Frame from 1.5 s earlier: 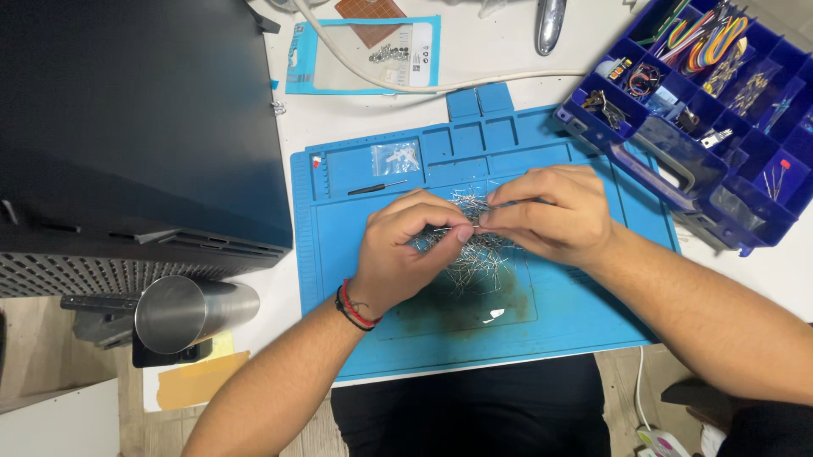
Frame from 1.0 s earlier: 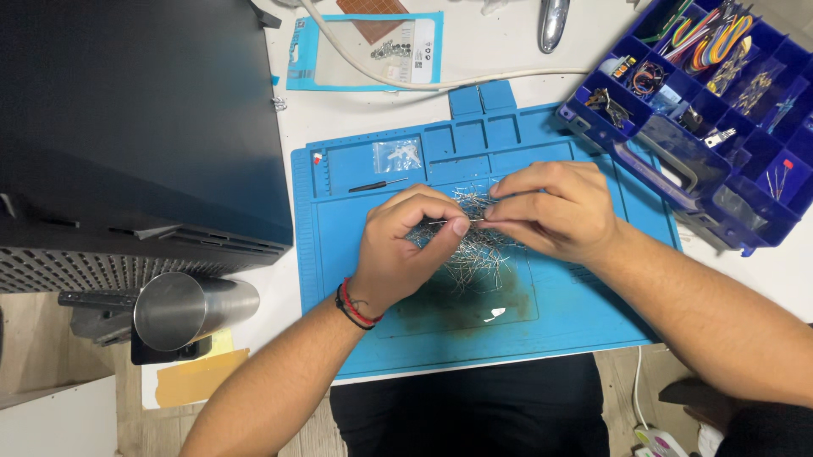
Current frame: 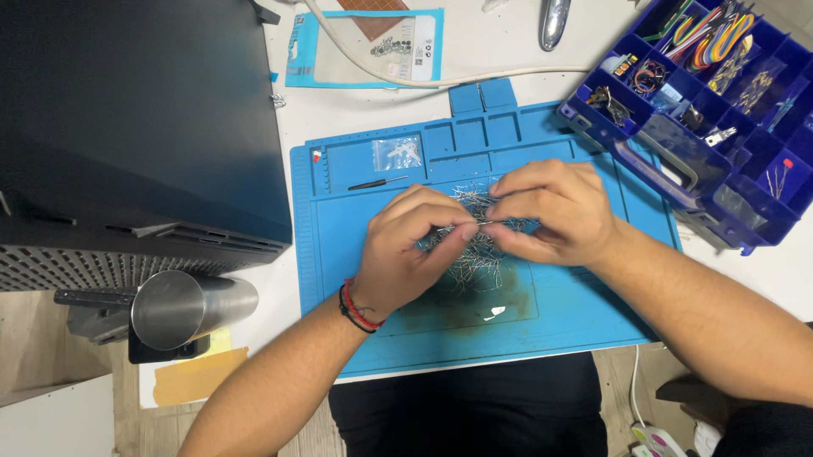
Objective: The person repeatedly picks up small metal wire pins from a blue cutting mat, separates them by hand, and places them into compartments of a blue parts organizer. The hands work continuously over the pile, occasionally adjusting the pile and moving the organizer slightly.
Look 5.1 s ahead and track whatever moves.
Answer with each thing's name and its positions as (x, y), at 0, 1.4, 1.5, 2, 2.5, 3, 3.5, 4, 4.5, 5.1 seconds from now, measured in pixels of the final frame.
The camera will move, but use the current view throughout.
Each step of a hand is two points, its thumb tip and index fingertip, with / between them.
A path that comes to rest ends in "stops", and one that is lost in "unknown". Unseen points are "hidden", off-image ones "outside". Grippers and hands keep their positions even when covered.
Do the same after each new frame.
left hand: (473, 224)/(475, 226) (474, 227)/(477, 223) (474, 226)/(477, 223) (474, 232)/(473, 234) (468, 223)/(469, 229) (465, 211)/(461, 214) (461, 214)/(462, 217) (431, 219)/(457, 201) (454, 229)/(452, 226) (449, 213)/(449, 203)
right hand: (486, 219)/(494, 217) (506, 217)/(515, 217) (502, 220)/(513, 215) (492, 223)/(499, 229) (493, 224)/(492, 220) (759, 80)/(721, 88) (812, 42)/outside (683, 71)/(694, 60) (486, 222)/(475, 201) (479, 215)/(486, 209)

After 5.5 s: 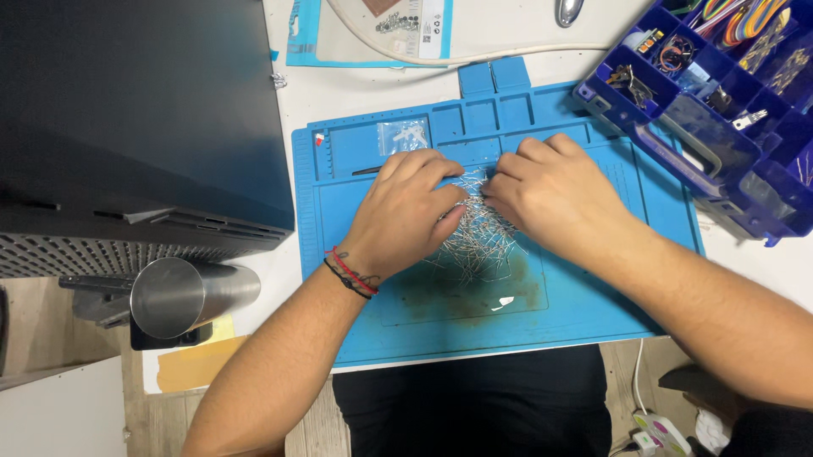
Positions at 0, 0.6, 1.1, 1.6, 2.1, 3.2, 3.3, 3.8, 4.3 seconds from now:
small blue resistor with wire leads: hidden hidden hidden hidden (470, 204) (474, 198) (479, 197) (487, 200) (486, 205)
left hand: (461, 204)/(458, 198) (460, 203)/(467, 192) (463, 199)/(464, 193) (457, 187)/(457, 188) (450, 203)/(445, 212) (469, 201)/(471, 192) (472, 200)/(475, 196) (479, 206)/(479, 203) (483, 209)/(476, 210)
right hand: (491, 195)/(505, 192) (498, 197)/(508, 194) (490, 198)/(502, 194) (494, 207)/(486, 178) (493, 192)/(493, 192) (488, 195)/(499, 194) (489, 194)/(497, 195) stops

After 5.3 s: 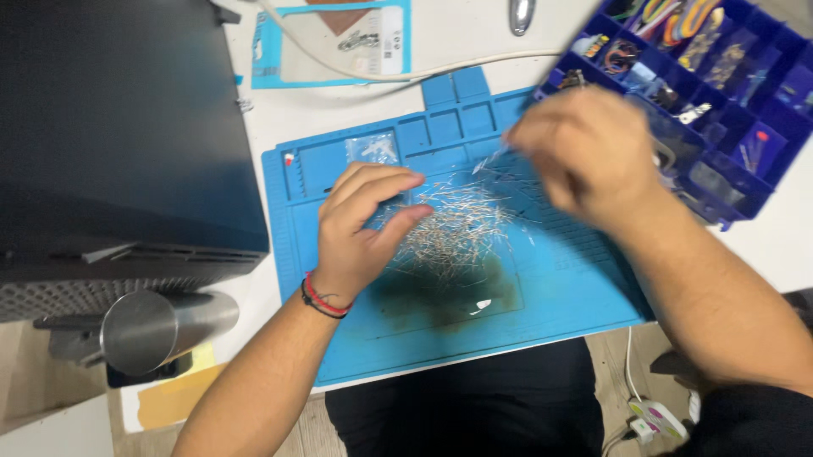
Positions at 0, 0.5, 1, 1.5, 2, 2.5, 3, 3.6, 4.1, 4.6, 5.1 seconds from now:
pile of wire-lead resistors: (450, 227) (450, 227) (450, 227) (450, 227) (450, 227) (450, 227) (450, 227) (450, 227) (450, 227) (441, 249) (423, 223)
small blue resistor with wire leads: (490, 157) (765, 77) hidden hidden hidden hidden hidden hidden hidden hidden hidden
left hand: (432, 206)/(420, 179) (419, 202)/(419, 187) (415, 204)/(419, 188) (414, 203)/(419, 192) (414, 202)/(419, 193) (410, 197)/(417, 191) (415, 199)/(421, 192) outside/(363, 415) outside (411, 362)/(423, 245) (404, 215)/(396, 202)
right hand: (545, 139)/(516, 135) outside/(791, 62) (796, 62)/(796, 37) (776, 83)/(789, 30) outside outside (493, 236)/(472, 180) (572, 254)/(561, 238) outside/(812, 326) (452, 311)/(416, 251) (438, 246)/(442, 228)

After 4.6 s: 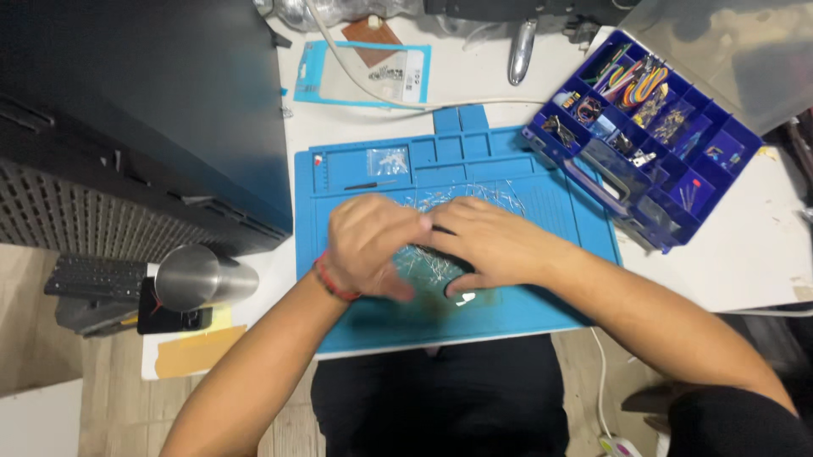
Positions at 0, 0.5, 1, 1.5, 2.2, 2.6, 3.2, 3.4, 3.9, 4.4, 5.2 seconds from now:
pile of wire-lead resistors: (438, 241) (426, 222) (419, 210) (416, 215) (420, 208) stops
left hand: (411, 308)/(429, 222) (414, 202)/(407, 194) (332, 175)/(369, 202) (359, 164)/(375, 194) (381, 176)/(374, 204) (413, 215)/(409, 218) (416, 214)/(406, 219) stops
right hand: (443, 289)/(419, 237) (437, 237)/(441, 223) (423, 267)/(422, 240) (431, 236)/(427, 190) (451, 216)/(466, 207) (445, 234)/(448, 234) (443, 218)/(451, 215) (443, 212)/(452, 211) (442, 211)/(452, 213) (437, 210)/(447, 213) (435, 210)/(445, 211)

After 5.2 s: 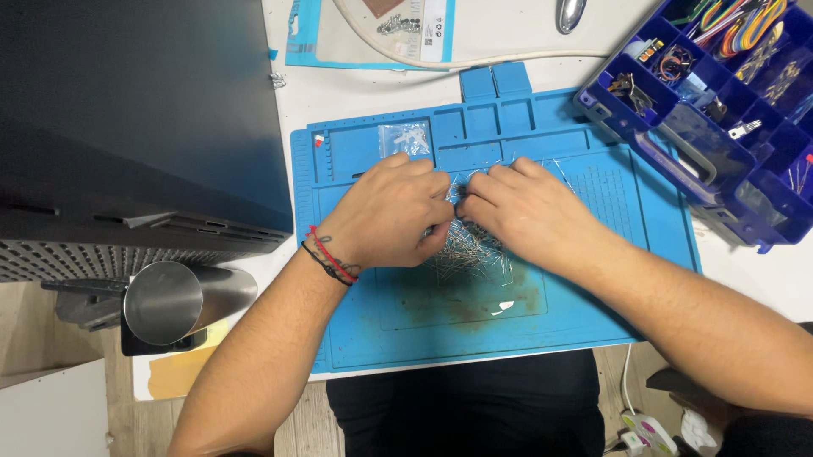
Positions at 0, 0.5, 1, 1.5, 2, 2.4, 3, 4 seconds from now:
tiny wire-lead component: hidden (455, 192) (545, 158) (643, 120) (751, 79) hidden hidden hidden
left hand: (442, 220)/(426, 226) (444, 220)/(431, 223) (444, 220)/(430, 225) (451, 210)/(427, 224) (459, 209)/(438, 219) (457, 206)/(436, 217) (465, 198)/(466, 185) (475, 184)/(473, 189)
right hand: (467, 208)/(479, 209) (468, 205)/(475, 206) (475, 207)/(480, 205) (722, 107)/(710, 90) (771, 83)/(780, 93) (752, 76)/(774, 69) (507, 183)/(513, 177) (485, 193)/(483, 179)

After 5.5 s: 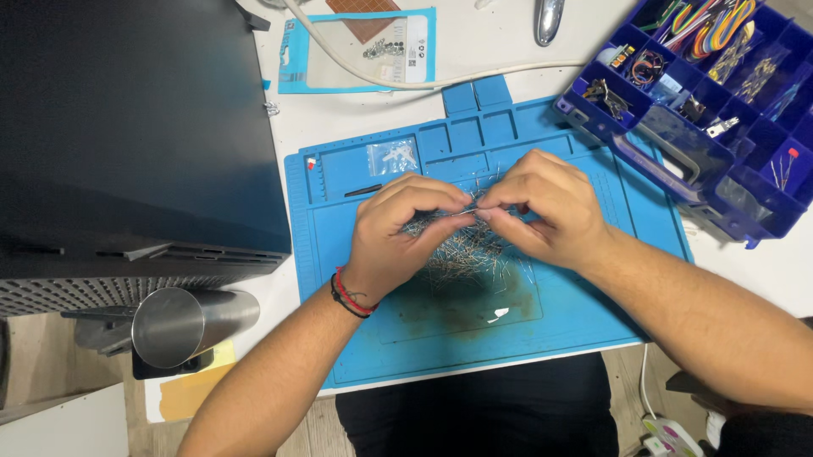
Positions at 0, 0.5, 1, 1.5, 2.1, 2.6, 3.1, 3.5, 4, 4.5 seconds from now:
left hand: (473, 212)/(467, 208) (467, 214)/(463, 227) (472, 221)/(468, 233) (477, 217)/(478, 210) (473, 218)/(476, 213) (475, 222)/(478, 216) (479, 224)/(479, 219) (480, 225)/(481, 217) (474, 219)/(478, 212) (472, 216)/(473, 205)

